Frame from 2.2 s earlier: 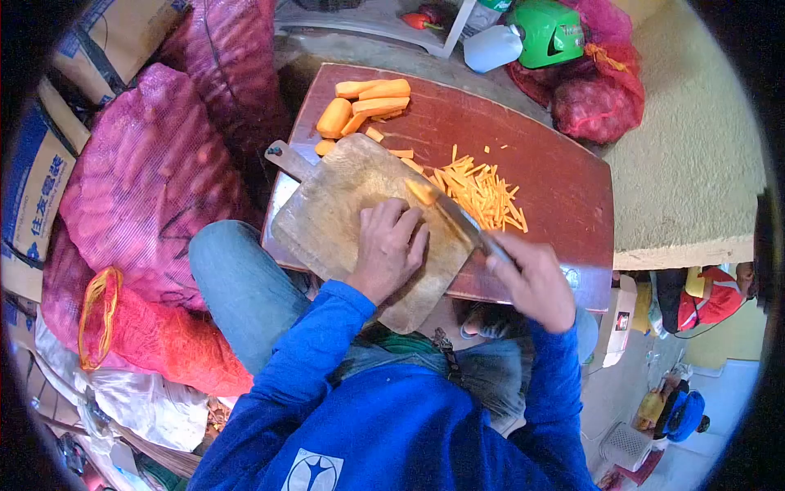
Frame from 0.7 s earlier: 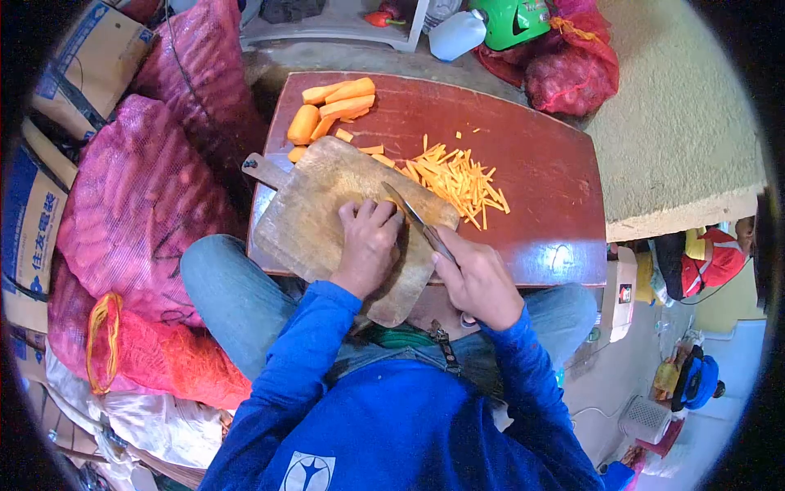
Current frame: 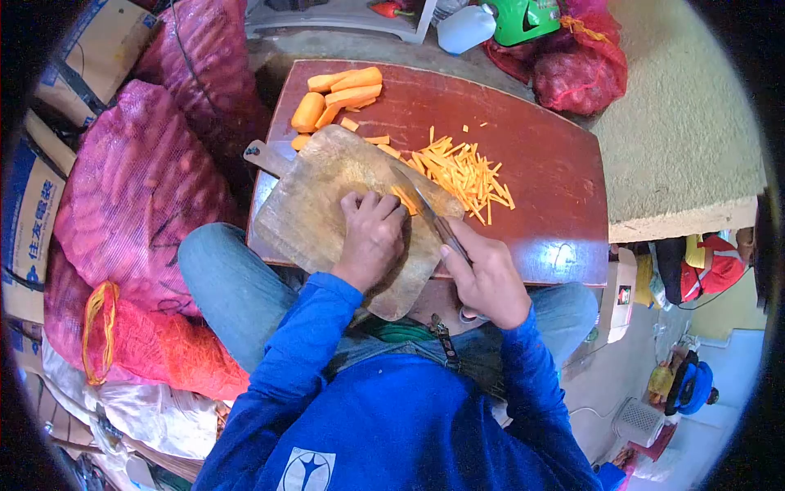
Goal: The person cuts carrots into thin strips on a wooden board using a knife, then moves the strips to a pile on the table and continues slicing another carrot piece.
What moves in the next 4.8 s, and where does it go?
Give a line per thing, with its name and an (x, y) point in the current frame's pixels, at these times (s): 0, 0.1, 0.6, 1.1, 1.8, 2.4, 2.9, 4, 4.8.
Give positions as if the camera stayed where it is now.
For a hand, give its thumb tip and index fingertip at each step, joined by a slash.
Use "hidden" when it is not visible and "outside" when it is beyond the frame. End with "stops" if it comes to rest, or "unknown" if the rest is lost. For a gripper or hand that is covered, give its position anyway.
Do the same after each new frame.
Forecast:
kitchen knife: (433, 217) (426, 221) (421, 215) (420, 221) (421, 216) (424, 223) (434, 219) (479, 158) (499, 173)
left hand: (396, 228)/(403, 214) (398, 228)/(404, 215) (400, 223)/(403, 215) (400, 232)/(400, 220) (400, 226)/(402, 215) (401, 220)/(400, 213) (404, 223)/(403, 213) (396, 189)/(390, 184) (381, 142)/(383, 138)
right hand: (445, 254)/(443, 222) (442, 255)/(440, 226) (439, 251)/(437, 217) (437, 258)/(437, 224) (437, 251)/(435, 221) (437, 259)/(434, 225) (449, 258)/(449, 222) (494, 190)/(491, 169) (505, 204)/(503, 181)

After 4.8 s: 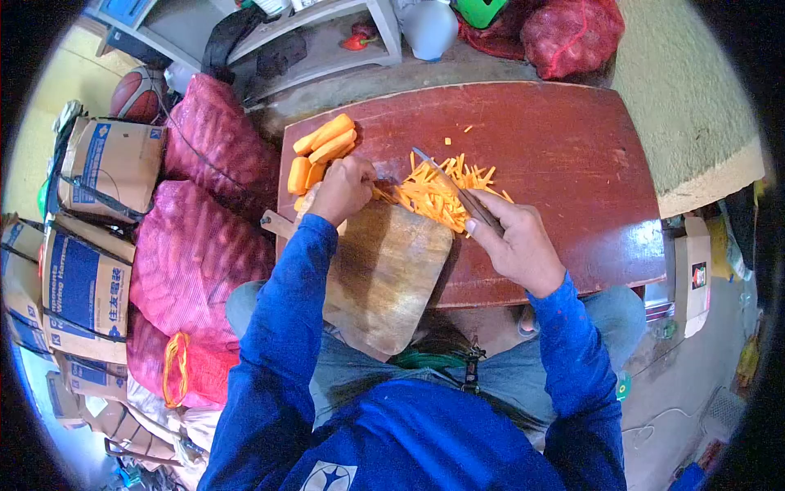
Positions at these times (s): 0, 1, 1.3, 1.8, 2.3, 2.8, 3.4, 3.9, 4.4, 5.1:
kitchen knife: (456, 190) (418, 197) (437, 187) (432, 196) (442, 199) (451, 206) (423, 253) (418, 271) (401, 269) (412, 282)
carrot slice: (377, 190) hidden hidden hidden (362, 262) (367, 268) (374, 275) (386, 248) (392, 242) (394, 250)
pile of thin carrot strips: (445, 193) (429, 203) (423, 201) (438, 197) stops
left hand: (367, 183)/(368, 179) (365, 254)/(367, 246) (368, 260)/(366, 253) (371, 263)/(371, 257) (367, 266)/(368, 258) (378, 273)/(379, 264) (373, 282)/(379, 265) (389, 270)/(381, 237) (388, 264)/(391, 251) (385, 266)/(388, 252)
right hand: (471, 224)/(467, 198) (434, 200)/(430, 188) (458, 206)/(452, 189) (454, 214)/(449, 194) (464, 221)/(457, 200) (472, 233)/(471, 210) (450, 286)/(450, 257) (438, 304)/(438, 279) (420, 304)/(414, 272) (429, 319)/(424, 287)

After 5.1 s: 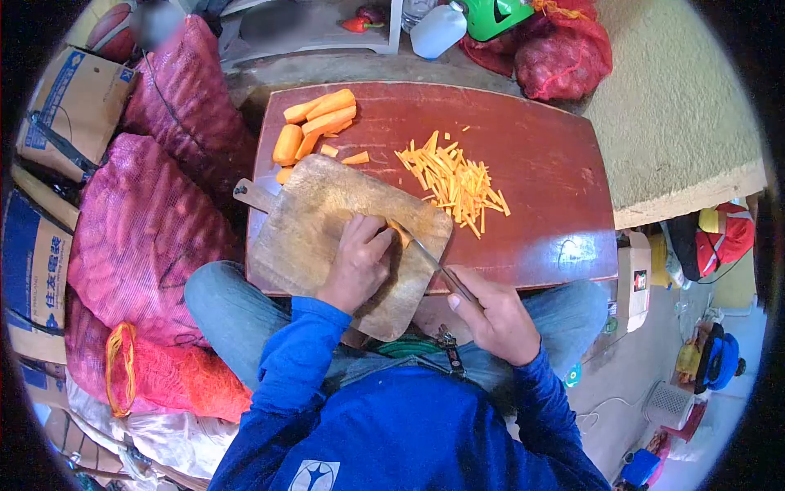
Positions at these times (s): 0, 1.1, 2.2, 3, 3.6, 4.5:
kitchen knife: (434, 263) (405, 240) (404, 247) (422, 243) (422, 195) (439, 253)
tapered carrot slice: (356, 158) (356, 158) (356, 158) (356, 158) (356, 158) (389, 223)
left hand: (387, 249)/(393, 233) (386, 250)/(394, 231) (386, 246)/(387, 240) (383, 240)/(382, 237) (366, 237)/(362, 238) (381, 234)/(375, 228)
right hand: (453, 299)/(445, 268) (424, 274)/(423, 237) (424, 274)/(421, 243) (441, 273)/(439, 243) (444, 215)/(442, 199) (466, 283)/(457, 254)

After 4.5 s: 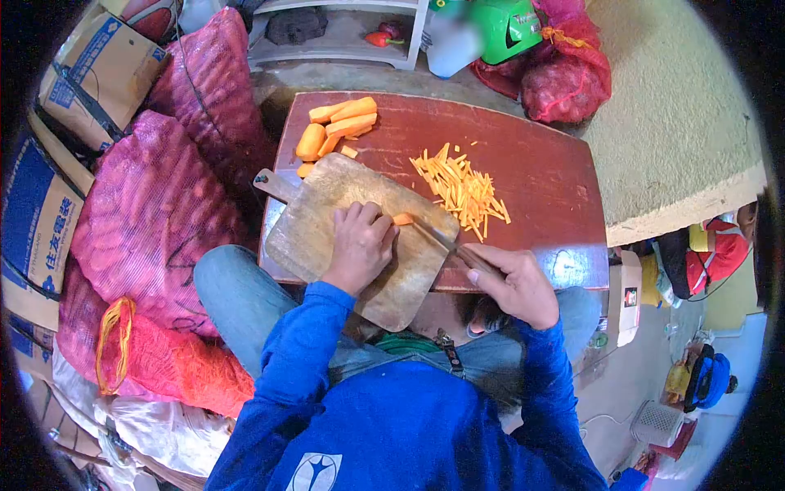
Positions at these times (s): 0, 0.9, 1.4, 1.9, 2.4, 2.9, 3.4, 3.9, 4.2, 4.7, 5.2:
kitchen knife: (450, 245) (432, 244) (407, 236) (413, 235) (410, 223) (410, 225) (420, 220) (456, 189) (380, 158) (438, 228) (443, 253)
short carrot slice: (348, 151) (348, 151) (348, 151) (348, 151) (348, 151) (348, 151) (348, 151) (348, 151) (349, 150) (399, 205) (402, 218)
right hand: (473, 273)/(466, 247) (449, 276)/(444, 257) (427, 267)/(427, 238) (428, 264)/(425, 233) (427, 252)/(426, 232) (423, 256)/(423, 230) (433, 245)/(430, 220) (468, 213)/(466, 197) (394, 171)/(392, 164) (464, 254)/(458, 237) (459, 285)/(453, 260)

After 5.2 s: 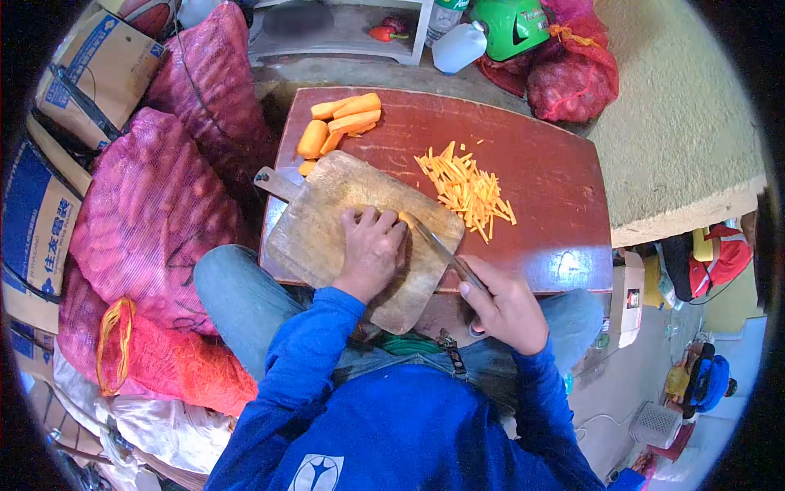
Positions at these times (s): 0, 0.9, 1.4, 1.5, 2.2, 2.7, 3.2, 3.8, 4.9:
kitchen knife: (449, 257) (419, 233) (438, 233) (465, 218) (454, 226) (462, 230) (453, 247) (445, 265) (431, 254)
broad carrot slab: (331, 142) (331, 142) (331, 142) (331, 142) (337, 135) (373, 183) (416, 242) stops
left hand: (401, 241)/(401, 231) (401, 236)/(398, 230) (393, 231)/(392, 226) (392, 231)/(392, 227) (337, 149)/(335, 136) (356, 162)/(370, 147) (407, 260)/(414, 252) (402, 258)/(410, 239) (406, 266)/(412, 247)
right hand: (465, 290)/(459, 264) (434, 261)/(432, 233) (461, 266)/(460, 243) (479, 245)/(480, 223) (470, 253)/(465, 229) (474, 257)/(467, 233) (469, 276)/(463, 253) (457, 300)/(458, 266) (446, 294)/(448, 260)

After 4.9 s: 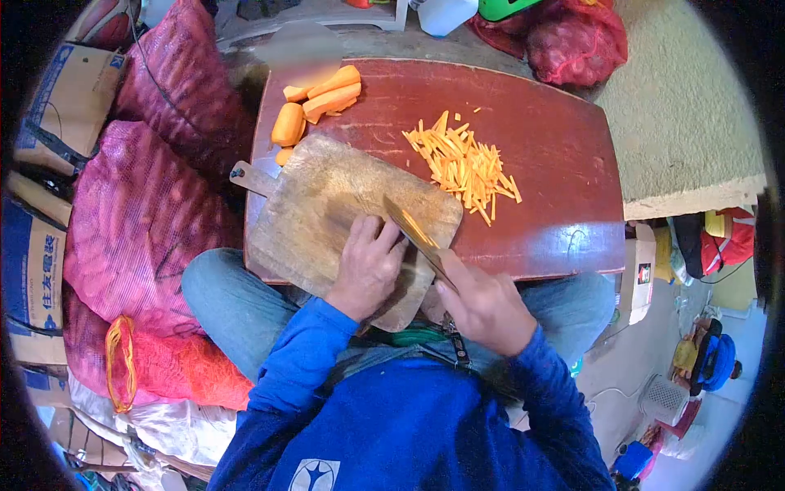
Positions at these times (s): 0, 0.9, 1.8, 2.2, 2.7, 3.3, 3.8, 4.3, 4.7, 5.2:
kitchen knife: (423, 248) (411, 238) (408, 245) (403, 241) (408, 244) (399, 236) (406, 236) (390, 229) (415, 249) (449, 196)
left hand: (398, 259)/(404, 237) (397, 253)/(402, 231) (393, 250)/(391, 236) (394, 249)/(396, 234) (390, 249)/(392, 232) (387, 247)/(391, 230) (385, 247)/(388, 231) (388, 246)/(387, 237) (377, 242)/(374, 242) (372, 220)/(372, 215)
right hand: (442, 292)/(444, 254) (433, 279)/(434, 241) (430, 283)/(428, 247) (419, 274)/(422, 244) (428, 276)/(425, 246) (421, 266)/(422, 246) (428, 268)/(427, 247) (415, 261)/(413, 235) (439, 266)/(435, 240) (471, 235)/(474, 202)

